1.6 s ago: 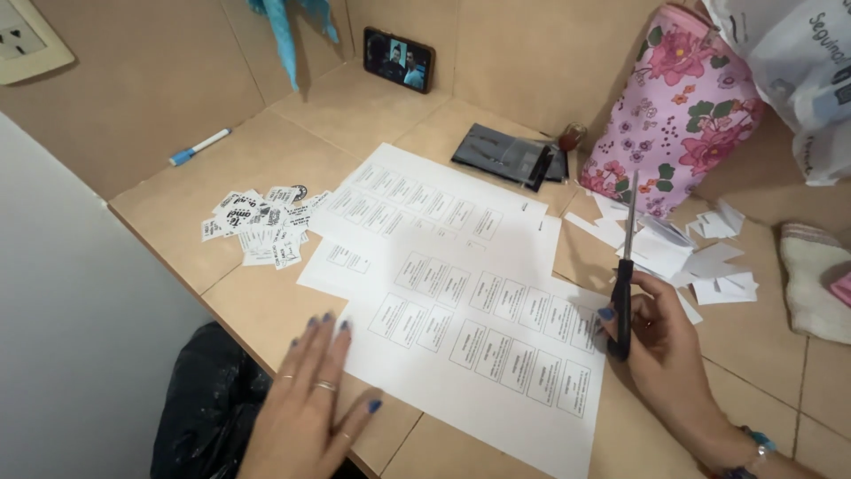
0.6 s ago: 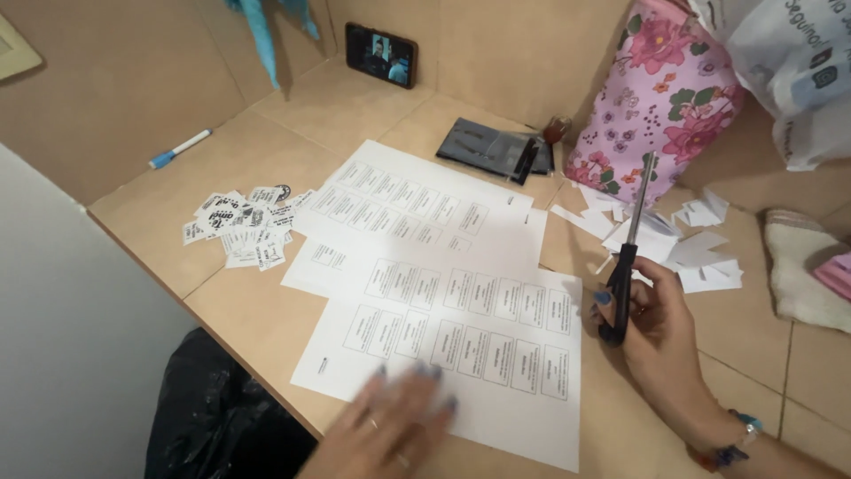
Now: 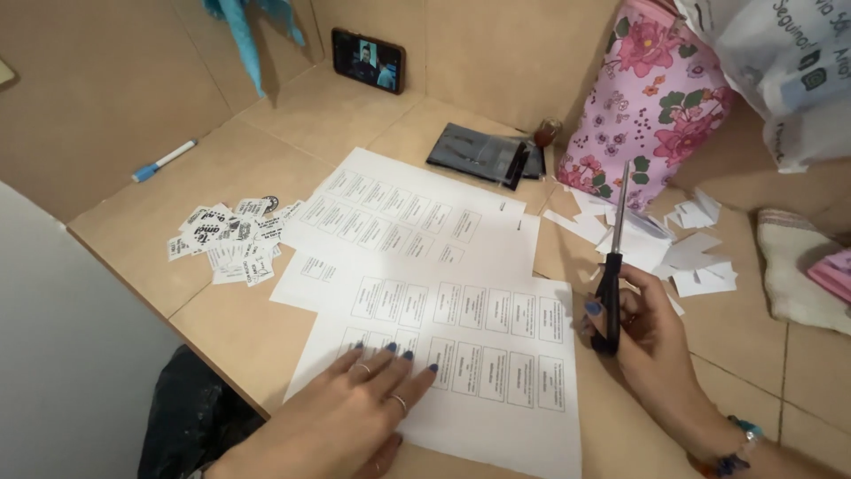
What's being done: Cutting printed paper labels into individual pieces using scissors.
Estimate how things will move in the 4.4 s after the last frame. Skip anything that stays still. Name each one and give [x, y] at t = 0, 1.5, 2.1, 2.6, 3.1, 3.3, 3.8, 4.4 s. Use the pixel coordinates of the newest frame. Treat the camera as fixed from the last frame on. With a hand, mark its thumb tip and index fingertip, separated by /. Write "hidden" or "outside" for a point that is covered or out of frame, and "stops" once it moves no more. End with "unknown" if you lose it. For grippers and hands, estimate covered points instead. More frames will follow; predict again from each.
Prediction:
black-handled scissors: [613, 263] [585, 305] [584, 300] [704, 254] [747, 242] stops
white sheet of printed labels: [445, 359] [447, 399] [466, 398] [529, 315] [556, 274] [555, 271] stops
left hand: [392, 430]/[430, 374] [467, 282]/[491, 250] [454, 296]/[483, 269] [391, 176]/[461, 221] [451, 270]/[475, 258] [450, 267]/[474, 255] [447, 264]/[469, 251] [446, 252]/[467, 239]
right hand: [596, 314]/[604, 271] [574, 362]/[572, 308] [571, 344]/[579, 290] [644, 286]/[681, 255] [687, 260]/[728, 242] [682, 262]/[726, 238] [685, 261]/[725, 243] [684, 265]/[726, 246]

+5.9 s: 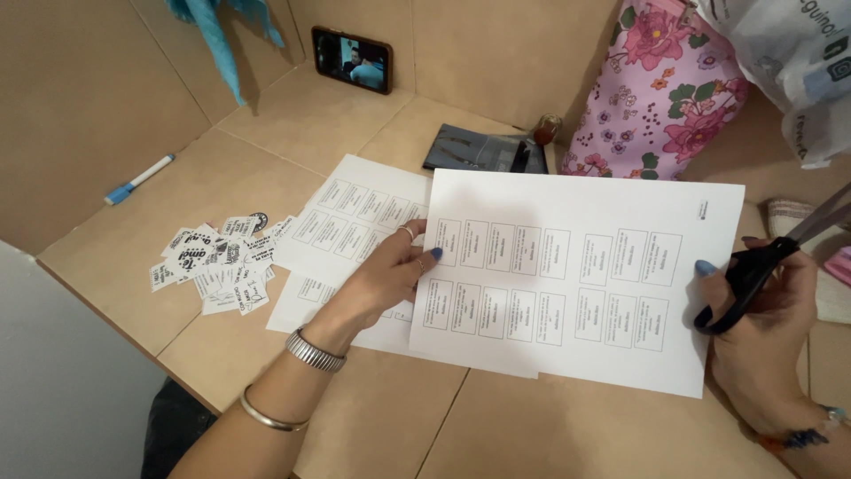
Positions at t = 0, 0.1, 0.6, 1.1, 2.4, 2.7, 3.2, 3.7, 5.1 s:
black-handled scissors: [781, 247] [781, 247] [780, 248] [782, 247] [778, 251] [777, 251] [777, 251] [774, 250] [800, 245]
left hand: [435, 253]/[446, 231] [435, 254]/[446, 230] [436, 252]/[453, 238] [437, 252]/[455, 240] [436, 246]/[445, 253] [435, 243]/[456, 242] [437, 242]/[458, 235] [436, 240]/[454, 229] [446, 264]/[472, 238]
right hand: [708, 273]/[750, 251] [708, 271]/[752, 252] [707, 273]/[748, 252] [709, 273]/[748, 250] [704, 278]/[747, 254] [703, 283]/[742, 255] [704, 280]/[746, 255] [703, 278]/[743, 252] [723, 266]/[767, 249]

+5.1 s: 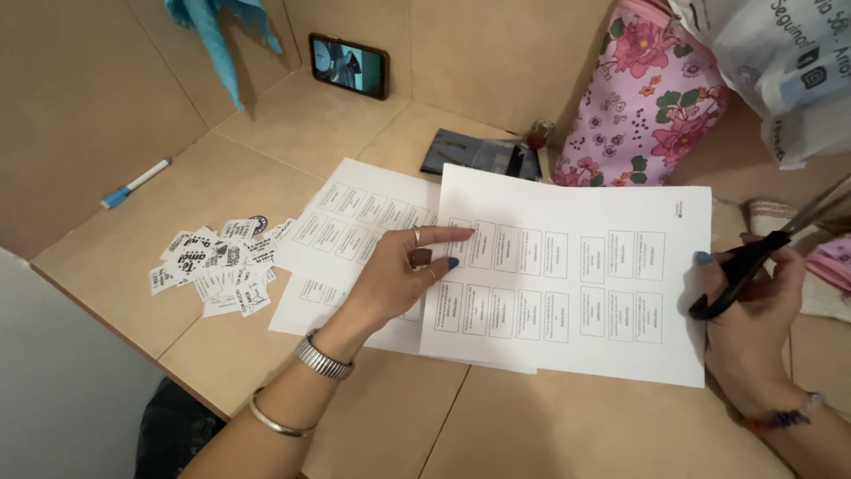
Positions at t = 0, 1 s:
black-handled scissors: [778, 239] [539, 462]
white sheet of printed labels: [565, 279] [593, 220]
left hand: [445, 262]/[471, 237] [458, 272]/[464, 197]
right hand: [708, 261]/[748, 245] [567, 410]/[547, 409]

